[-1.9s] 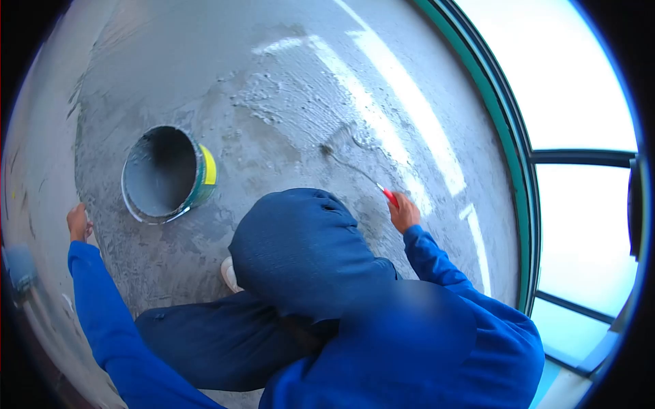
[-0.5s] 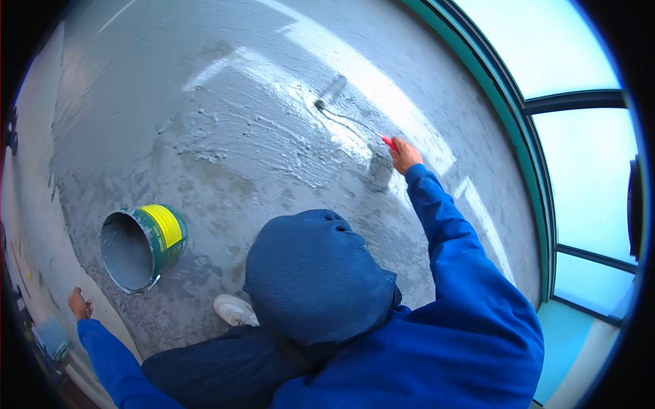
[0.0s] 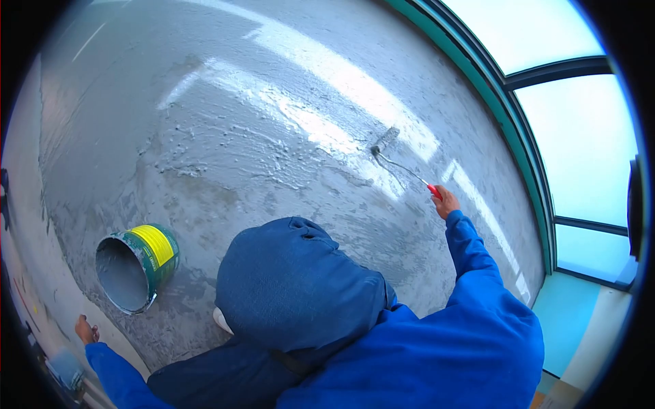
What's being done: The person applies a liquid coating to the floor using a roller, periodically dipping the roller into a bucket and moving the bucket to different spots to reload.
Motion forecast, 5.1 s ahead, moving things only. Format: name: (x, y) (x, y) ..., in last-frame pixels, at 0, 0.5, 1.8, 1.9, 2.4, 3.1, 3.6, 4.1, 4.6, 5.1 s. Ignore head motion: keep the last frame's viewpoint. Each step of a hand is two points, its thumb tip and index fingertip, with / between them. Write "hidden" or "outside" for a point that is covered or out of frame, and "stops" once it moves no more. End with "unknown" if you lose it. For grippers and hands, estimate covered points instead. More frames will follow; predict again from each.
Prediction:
paint roller with red handle: (399, 167) (304, 94) (393, 167) (382, 153) (299, 86) (393, 186) (319, 134) (201, 84) (169, 69) (292, 139)
left hand: (81, 313)/(84, 316) (80, 320)/(83, 322) (78, 308)/(82, 308) (78, 309)/(81, 309) (78, 319)/(81, 320) (78, 308)/(81, 309) (82, 314)/(85, 314) (94, 318)/(96, 318) (95, 319)/(98, 318) (87, 308)/(89, 308)
right hand: (433, 198)/(434, 189) (356, 119)/(356, 110) (430, 194)/(431, 184) (419, 180)/(420, 170) (348, 104)/(348, 95) (433, 216)/(433, 204) (367, 158)/(367, 146) (242, 92)/(246, 85) (201, 70)/(205, 63) (340, 166)/(341, 155)

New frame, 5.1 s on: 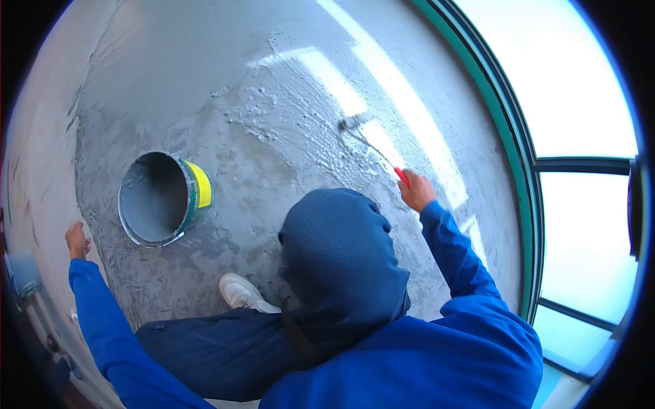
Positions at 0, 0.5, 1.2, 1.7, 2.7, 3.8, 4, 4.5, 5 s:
paint roller with red handle: (368, 145) (409, 215) (319, 79) (273, 16) (398, 191) (338, 68) (308, 33) (323, 34) (410, 148)
left hand: (79, 221)/(80, 222) (78, 223)/(80, 225) (85, 231)/(87, 232) (91, 235)/(93, 237) (74, 229)/(76, 230) (77, 247)/(80, 250) (81, 251)/(83, 254) (82, 253)/(85, 256) (73, 232)/(76, 234)
right hand: (401, 183)/(403, 175) (436, 251)/(439, 241) (355, 109)/(357, 102) (299, 22)/(303, 19) (426, 229)/(428, 221) (372, 94)/(374, 89) (340, 49)/(342, 47) (354, 51)/(355, 48) (436, 181)/(439, 175)

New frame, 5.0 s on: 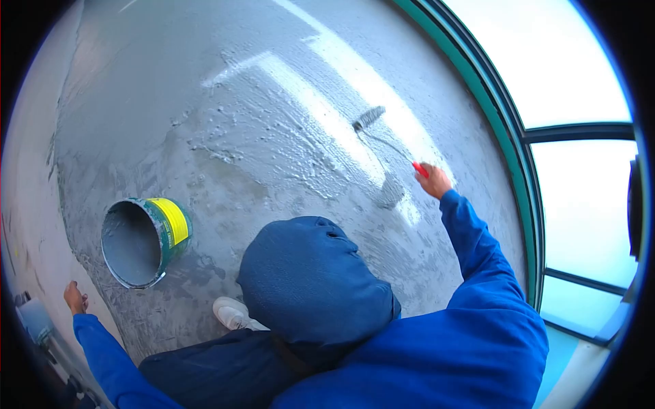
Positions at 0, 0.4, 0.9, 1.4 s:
paint roller with red handle: (385, 143) (429, 218) (388, 175) (275, 66)
right hand: (417, 175)/(419, 167) (452, 249)/(455, 241) (423, 206)/(425, 196) (311, 85)/(316, 81)

